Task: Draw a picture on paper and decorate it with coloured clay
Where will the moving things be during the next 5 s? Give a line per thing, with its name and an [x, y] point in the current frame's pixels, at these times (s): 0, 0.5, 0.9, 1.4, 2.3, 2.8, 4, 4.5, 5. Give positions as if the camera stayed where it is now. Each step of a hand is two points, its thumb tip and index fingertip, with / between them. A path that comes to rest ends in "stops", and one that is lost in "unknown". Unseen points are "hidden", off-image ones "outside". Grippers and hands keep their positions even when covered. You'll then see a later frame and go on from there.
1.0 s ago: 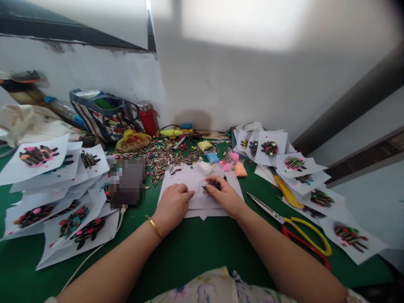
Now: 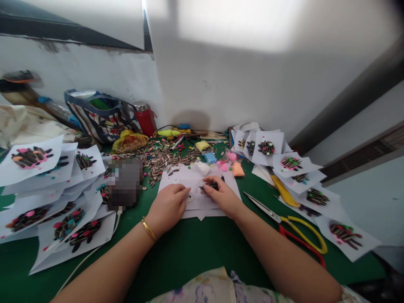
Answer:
black clay in plastic wrap: [213, 185] [236, 174] [240, 178] hidden hidden [241, 185] stops
small piece of pink clay: hidden hidden hidden hidden [209, 166] [193, 200] [195, 204] [193, 203] [194, 199]
left hand: [186, 199]/[192, 191] [189, 205]/[191, 182] [189, 205]/[191, 181] [189, 205]/[192, 182] [190, 203]/[191, 182] [190, 202]/[195, 196] [193, 207]/[201, 202] [193, 204]/[190, 204] [190, 202]/[197, 196]
right hand: [205, 186]/[203, 181] [231, 177]/[230, 177] [236, 178]/[235, 177] [230, 173]/[227, 167] [212, 166]/[211, 166] [191, 200]/[191, 200] [195, 206]/[194, 205] [194, 203]/[196, 203] [194, 201]/[193, 202]

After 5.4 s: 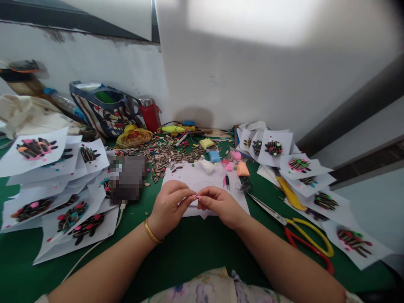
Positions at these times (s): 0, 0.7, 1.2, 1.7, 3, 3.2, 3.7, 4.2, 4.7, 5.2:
small piece of pink clay: [197, 196] [202, 192] [202, 192] [201, 192] stops
left hand: [193, 198]/[196, 195] [191, 192]/[193, 190] [187, 187]/[188, 189] [166, 175]/[164, 178] [186, 195]/[187, 194] [187, 196]/[188, 197] [186, 197]/[191, 193] [185, 199]/[190, 198] [156, 178]/[147, 161] [147, 172]/[136, 152]
right hand: [198, 198]/[198, 200] [201, 195]/[197, 188] [203, 192]/[199, 188] stops

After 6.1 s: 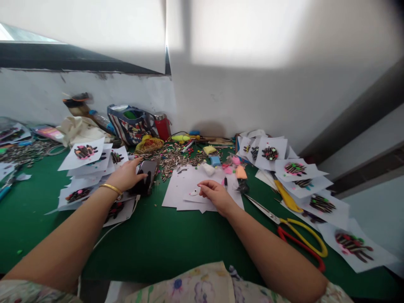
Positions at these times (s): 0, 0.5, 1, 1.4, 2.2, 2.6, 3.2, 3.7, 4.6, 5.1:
left hand: [146, 173]/[142, 158] [157, 173]/[150, 156] [151, 170]/[148, 156] [149, 178]/[146, 162] [158, 173]/[152, 155] [147, 178]/[146, 157] [140, 169]/[142, 160] [144, 179]/[143, 164] [150, 177]/[143, 162] [173, 176]/[172, 169]

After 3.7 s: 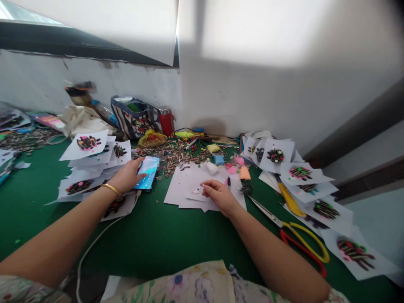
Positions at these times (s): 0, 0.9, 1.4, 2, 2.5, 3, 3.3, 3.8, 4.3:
small piece of pink clay: [203, 185] [203, 185] [203, 186] [204, 186] [202, 189] [202, 190] stops
left hand: [146, 173]/[145, 158] [152, 172]/[146, 157] [177, 173]/[176, 166] [203, 186]/[206, 186] [201, 189]/[201, 191] [202, 194]/[204, 188] [200, 193]/[203, 189] [201, 193]/[202, 190] [199, 191]/[200, 198]
right hand: [203, 186]/[201, 186] [204, 186]/[201, 186] [204, 186]/[201, 186] [204, 185]/[205, 187] [202, 187]/[200, 190] [203, 187]/[204, 192] [202, 190]/[202, 196] [201, 191]/[201, 197] [200, 196]/[195, 190]

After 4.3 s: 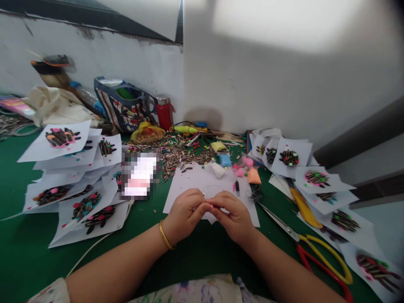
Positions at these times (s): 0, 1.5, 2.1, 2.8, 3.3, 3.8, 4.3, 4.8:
right hand: [211, 209]/[205, 203] [209, 213]/[213, 214] [208, 214]/[209, 209] [211, 212]/[208, 204] stops

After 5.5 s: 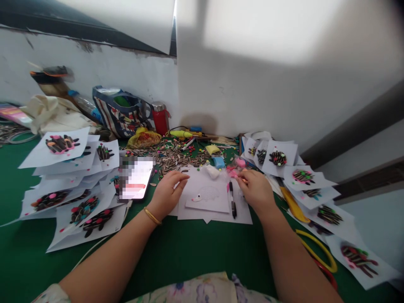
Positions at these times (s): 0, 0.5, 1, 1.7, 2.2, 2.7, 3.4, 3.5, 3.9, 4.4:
left hand: [186, 181]/[190, 179] [193, 196]/[201, 195] [188, 199]/[198, 198] [196, 211]/[200, 184] stops
right hand: [238, 178]/[237, 178] [241, 180]/[239, 181] [210, 204]/[209, 208] [214, 211]/[219, 210] [229, 195]/[227, 192] [228, 196]/[231, 197] [243, 182]/[240, 182] [250, 178]/[248, 177] [247, 178]/[244, 175] [242, 177]/[239, 172]

